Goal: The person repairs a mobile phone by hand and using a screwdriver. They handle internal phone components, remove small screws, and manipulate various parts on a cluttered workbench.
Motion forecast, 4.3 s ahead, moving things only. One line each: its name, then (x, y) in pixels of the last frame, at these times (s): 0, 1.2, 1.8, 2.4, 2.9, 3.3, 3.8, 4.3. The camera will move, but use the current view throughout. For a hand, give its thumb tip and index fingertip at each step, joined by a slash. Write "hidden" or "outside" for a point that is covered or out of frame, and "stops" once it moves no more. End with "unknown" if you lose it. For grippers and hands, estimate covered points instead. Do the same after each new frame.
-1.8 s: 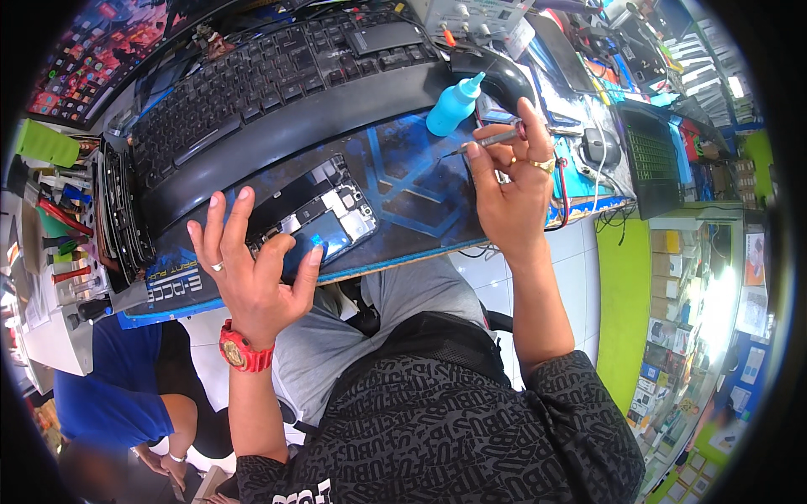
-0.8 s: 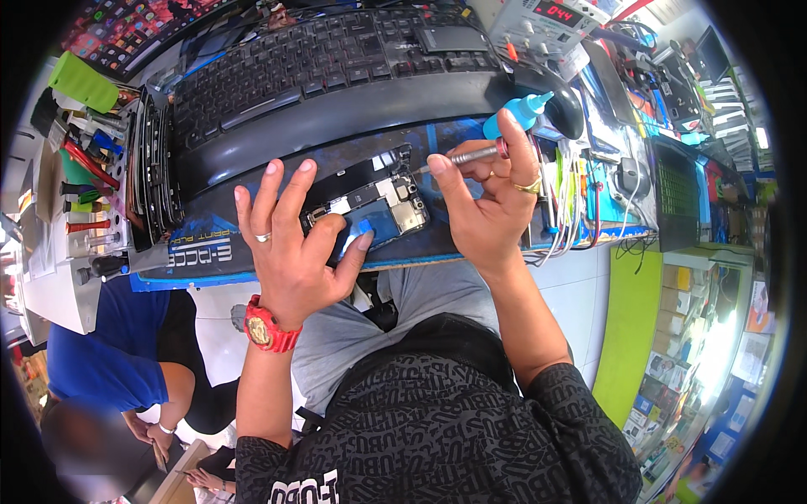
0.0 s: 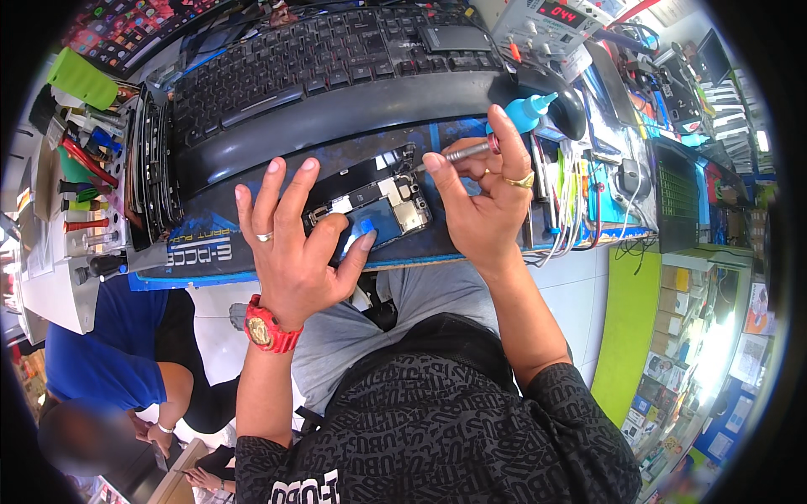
silver screwdriver with red cap: (459, 155) (421, 156) (418, 151) (414, 152) (506, 229) (551, 189) (544, 182) (484, 180)
right hand: (428, 157)/(489, 102) (419, 158)/(413, 102) (415, 157)/(402, 103) (415, 161)/(399, 107) (490, 235)/(540, 197) (531, 192)/(598, 164) (524, 186)/(585, 153) (458, 187)/(532, 132)

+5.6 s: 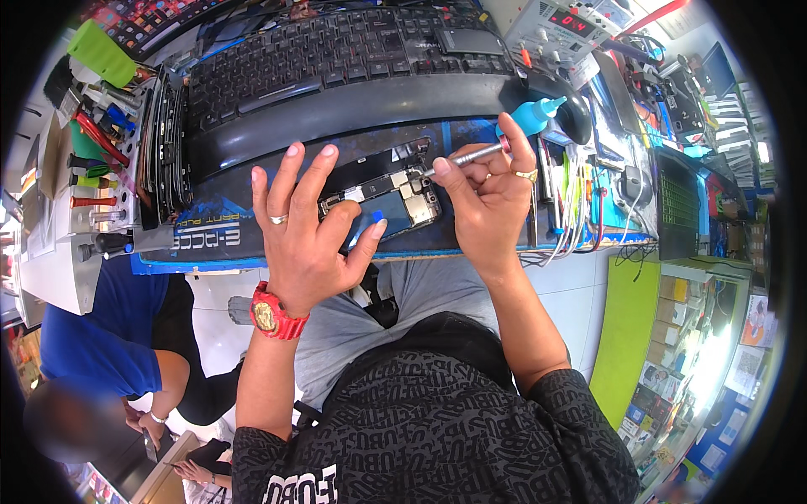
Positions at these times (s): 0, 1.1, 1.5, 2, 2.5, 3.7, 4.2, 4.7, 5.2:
silver screwdriver with red cap: (467, 159) (417, 158) (413, 156) (409, 160) (414, 160) (424, 163) (406, 165) (413, 166) (419, 165)
opened smartphone: (381, 193) (381, 194) (382, 194) (381, 194) (389, 193) (378, 196) (351, 198) stops
left hand: (375, 222)/(347, 218) (373, 223)/(350, 214) (374, 223)/(349, 214) (373, 223)/(349, 213) (385, 226)/(366, 203) (340, 190)/(337, 161) (333, 185)/(323, 153) (335, 188)/(329, 147) (331, 189)/(326, 147)
right hand: (437, 165)/(497, 113) (417, 170)/(407, 111) (408, 173)/(397, 116) (411, 171)/(388, 114) (418, 170)/(398, 115) (432, 180)/(447, 119) (456, 185)/(505, 113) (464, 179)/(517, 105) (468, 177)/(519, 108)

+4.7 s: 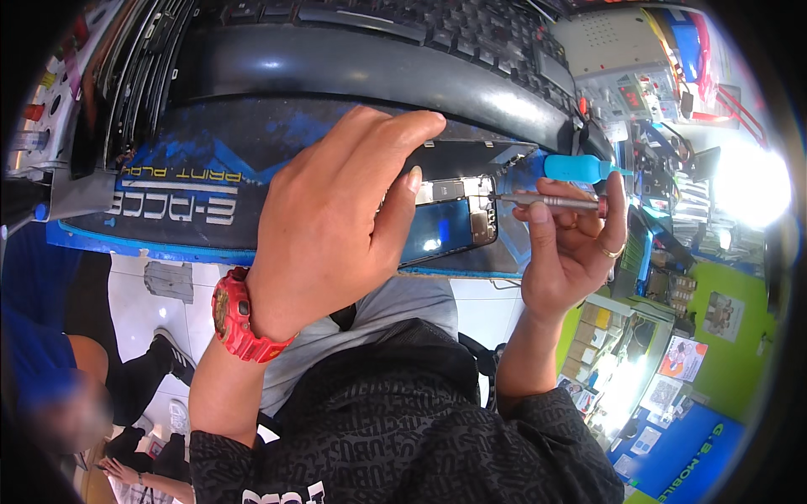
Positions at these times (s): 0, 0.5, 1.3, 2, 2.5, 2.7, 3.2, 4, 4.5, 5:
silver screwdriver with red cap: (552, 200) (556, 202) (536, 235) (531, 245) (556, 247) (545, 251) (538, 226) (537, 218) stops
opened smartphone: (439, 204) (444, 203) (431, 192) (434, 192) (437, 193) (438, 202) (441, 225) (439, 190) (438, 195) (439, 204)
left hand: (407, 177)/(435, 124) (401, 176)/(430, 122) (368, 168)/(380, 104) (379, 174)/(388, 112) (379, 176)/(392, 110) (405, 175)/(418, 119) (438, 166)/(434, 139) (397, 131)/(404, 108) (399, 133)/(407, 108) (423, 145)/(427, 119)
right hand: (534, 209)/(609, 167) (536, 208)/(609, 170) (517, 245)/(533, 246) (530, 265)/(508, 200) (551, 265)/(554, 250) (553, 257)/(560, 244) (537, 225)/(542, 210) (439, 365)/(438, 354) (425, 359)/(430, 347) (437, 360)/(440, 351)

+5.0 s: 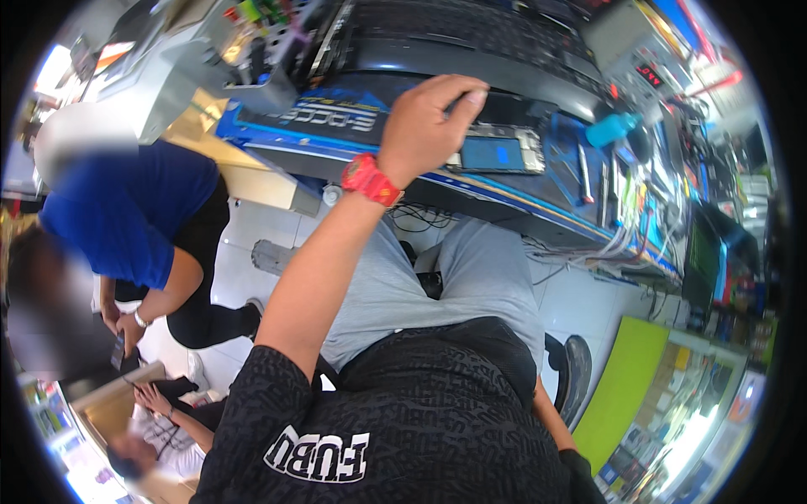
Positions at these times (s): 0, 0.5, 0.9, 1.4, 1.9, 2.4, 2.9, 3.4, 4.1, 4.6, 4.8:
silver screwdriver with blue cap: hidden hidden hidden hidden hidden (620, 198) (645, 206) (635, 195) (638, 197) hidden hidden
small gold lighter: hidden (574, 334) (202, 156) (130, 114) stops
left hand: (479, 97)/(482, 87) (489, 98)/(492, 92) (489, 99)/(492, 92) (472, 100)/(476, 89) (452, 98)/(461, 79) (470, 122)/(480, 86) (469, 125)/(483, 85) (475, 138)/(489, 90) (519, 196)/(486, 141) (528, 203)/(497, 146) (529, 203)/(497, 145)
right hand: (513, 359)/(518, 351) (576, 350)/(574, 338) (219, 179)/(181, 168) (105, 177)/(109, 156) (617, 216)/(623, 212) (627, 215)/(630, 212) (650, 220)/(659, 216) (639, 198)/(663, 182) (636, 207)/(645, 207) (610, 206)/(619, 202) (579, 194)/(587, 193)

